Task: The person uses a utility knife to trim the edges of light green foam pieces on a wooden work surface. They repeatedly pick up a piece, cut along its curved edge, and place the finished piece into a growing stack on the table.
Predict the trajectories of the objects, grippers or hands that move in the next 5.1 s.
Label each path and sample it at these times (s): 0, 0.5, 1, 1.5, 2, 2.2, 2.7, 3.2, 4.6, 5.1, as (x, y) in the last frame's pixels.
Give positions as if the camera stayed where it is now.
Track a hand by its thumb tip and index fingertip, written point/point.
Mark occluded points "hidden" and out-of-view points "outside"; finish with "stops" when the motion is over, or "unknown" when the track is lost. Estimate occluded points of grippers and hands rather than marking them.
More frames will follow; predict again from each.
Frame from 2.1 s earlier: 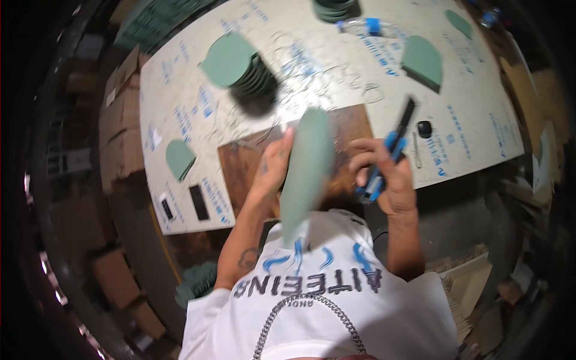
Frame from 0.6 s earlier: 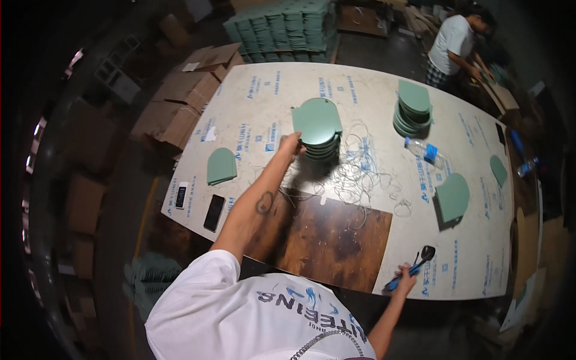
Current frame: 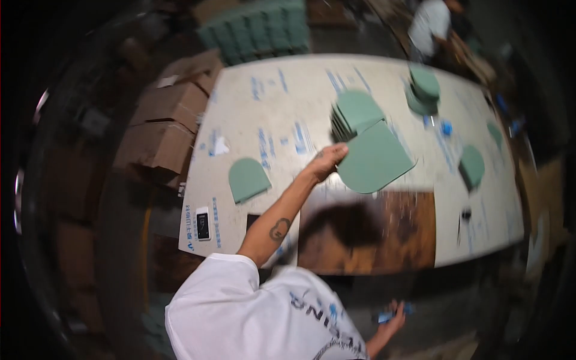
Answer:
blue and black utility knife: (394, 313) (345, 307) (339, 299) (335, 295) (333, 292) (334, 289) (341, 286) (368, 293) (319, 303) (320, 300)
light green arch-shaped piece: (373, 158) (349, 248) (345, 254) (345, 253) (345, 253) (345, 252) (344, 255) (342, 268) (340, 258) (341, 257)
left hand: (347, 147)/(354, 150) (354, 234)/(357, 223) (358, 255)/(363, 240) (357, 254)/(363, 241) (357, 253)/(361, 240) (357, 252)/(362, 239) (358, 251)/(361, 237) (356, 255)/(360, 253) (352, 258)/(357, 241) (343, 252)/(346, 232)
right hand: (402, 303)/(401, 301) (347, 303)/(348, 301) (338, 298)/(346, 293) (329, 296)/(333, 300) (326, 293)/(329, 297) (328, 289)/(331, 293) (342, 277)/(352, 275) (366, 284)/(371, 283) (321, 295)/(320, 301) (323, 292)/(325, 294)

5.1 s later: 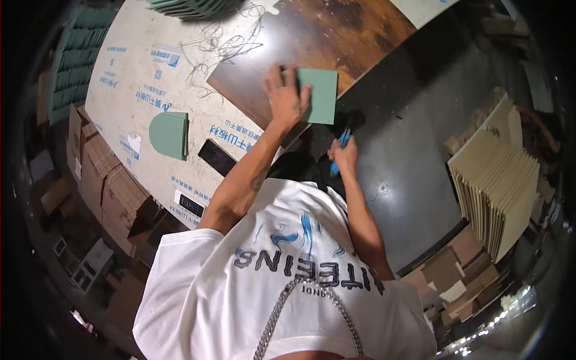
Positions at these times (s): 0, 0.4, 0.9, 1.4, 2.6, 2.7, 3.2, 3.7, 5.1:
blue and black utility knife: (340, 151) (318, 138) (368, 104) (360, 93) (359, 44) (364, 51) (364, 41) (370, 29) (342, 5)
light green arch-shaped piece: (308, 95) (313, 65) (321, 40) (323, 43) (322, 43) (322, 43) (322, 43) (321, 38) (312, 28)
left hand: (306, 90)/(287, 70) (304, 67)/(278, 53) (329, 26)/(310, 11) (326, 24)/(312, 9) (322, 25)/(307, 10) (322, 26)/(303, 13) (319, 29)/(304, 16) (327, 20)/(316, 1) (311, 25)/(289, 20)
right hand: (334, 141)/(338, 141) (310, 125)/(312, 118) (363, 113)/(365, 105) (359, 106)/(365, 93) (362, 55)/(365, 43) (367, 61)/(368, 47) (370, 52)/(367, 37) (378, 39)/(370, 23) (353, 11)/outside

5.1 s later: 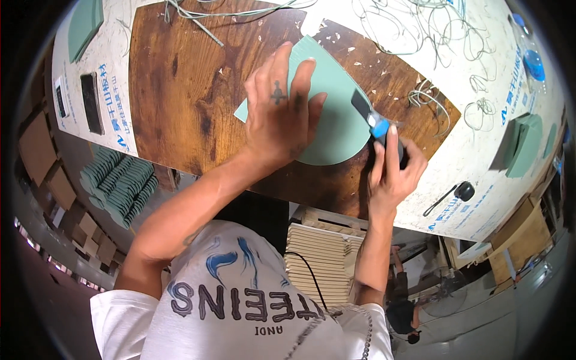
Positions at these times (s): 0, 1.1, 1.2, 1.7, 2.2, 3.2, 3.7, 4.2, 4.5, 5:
blue and black utility knife: (381, 129) (405, 84) (392, 151) (298, 243) (328, 198) (330, 164) (343, 168) (360, 128) (364, 158) (312, 172)
light green arch-shaped piece: (308, 106) (324, 112) (320, 112) (286, 184) (299, 117) (292, 108) (287, 116) (287, 114) (305, 105) (312, 103)
left hand: (318, 96)/(311, 60) (332, 91)/(328, 57) (333, 92)/(343, 59) (267, 223)/(297, 198) (317, 81)/(325, 44) (299, 78)/(313, 53) (319, 88)/(319, 54) (301, 94)/(291, 56) (336, 81)/(343, 49) (314, 71)/(319, 42)
right hand: (374, 143)/(392, 127) (399, 101)/(412, 86) (383, 157)/(398, 149) (292, 229)/(289, 228) (317, 208)/(323, 196) (325, 176)/(345, 167) (339, 179)/(357, 169) (359, 147)/(374, 135) (362, 170)/(376, 158) (306, 185)/(327, 175)

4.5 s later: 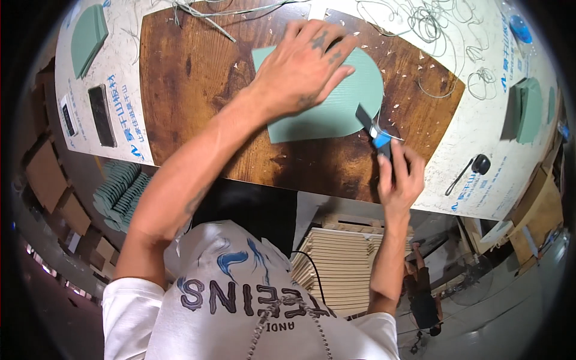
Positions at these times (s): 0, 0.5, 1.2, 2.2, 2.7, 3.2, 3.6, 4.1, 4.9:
blue and black utility knife: (382, 140) (333, 162) (374, 163) (397, 121) (395, 103) (399, 134) (395, 102) (371, 63) outside
light green arch-shaped piece: (320, 93) (327, 90) (315, 80) (325, 92) (326, 96) (323, 95) (322, 92) (322, 91) (322, 103)
left hand: (346, 67)/(347, 36) (324, 59)/(325, 32) (322, 136)/(352, 123) (314, 71)/(317, 40) (333, 84)/(342, 54) (303, 82)/(283, 51) (305, 87)/(291, 79) (320, 92)/(299, 91) (321, 86)/(306, 76)
right hand: (381, 154)/(393, 138) (328, 175)/(347, 162) (362, 174)/(386, 168) (398, 138)/(410, 117) (398, 122)/(407, 99) (400, 147)/(409, 127) (398, 119)/(403, 94) (380, 78)/(375, 50) (337, 11)/outside

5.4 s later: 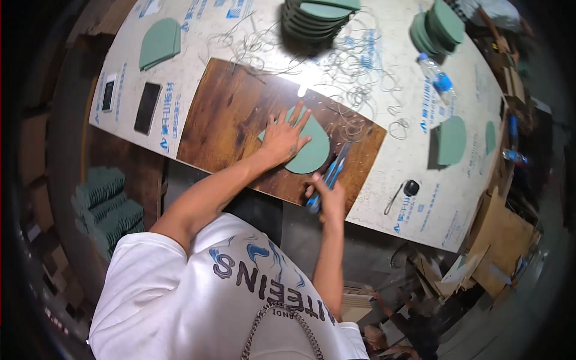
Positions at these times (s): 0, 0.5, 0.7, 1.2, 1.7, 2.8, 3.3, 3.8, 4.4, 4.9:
blue and black utility knife: (329, 178) (310, 206) (320, 217) (415, 273) (416, 293) (390, 346) (342, 314) (363, 290) (362, 296) (382, 181)
light green arch-shaped piece: (298, 140) (292, 192) (288, 199) (289, 289) outside hidden (194, 254) (83, 255) (108, 250) outside
left hand: (308, 139)/(307, 113) (297, 174)/(290, 154) (292, 173)/(284, 160) (270, 190)/(275, 189) (209, 265)/(274, 207) (184, 246)/(238, 209) (260, 148)/(279, 173) (228, 141)/(343, 184) (243, 124)/(335, 190) (293, 232)/(327, 246)
right hand: (315, 174)/(315, 179) (299, 200)/(301, 204) (305, 206)/(312, 212) (386, 244)/(407, 227) (398, 267)/(412, 247) (355, 330)/(388, 293) (298, 302)/(311, 267) (341, 268)/(349, 249) (346, 274)/(357, 250) (314, 213)/(331, 172)

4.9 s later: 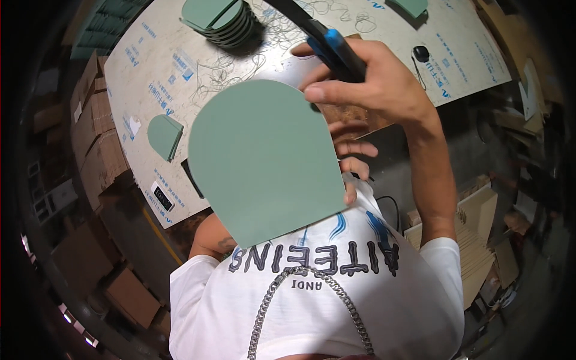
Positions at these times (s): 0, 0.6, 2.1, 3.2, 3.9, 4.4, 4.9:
blue and black utility knife: (329, 47) (402, 18) (419, 21) (403, 92) (414, 210) (404, 216) (374, 198)
light green arch-shaped piece: (265, 162) (396, 40) outside outside stops
light green arch-shaped piece: (206, 10) (206, 10) (206, 10) (206, 10) (204, 5) (203, 11) (293, 132)
left hand: (313, 122)/(365, 125) (365, 68)/(402, 84) (305, 128)/(303, 134) (199, 36)/(191, 45) (215, 20)/(215, 25) (199, 22)/(195, 29) (301, 154)/(306, 152)
right hand: (309, 98)/(306, 75) (388, 35)/(368, 25) (410, 17)/(414, 25) (398, 93)/(396, 92) (416, 201)/(416, 197) (408, 209)/(404, 208) (373, 189)/(374, 184)

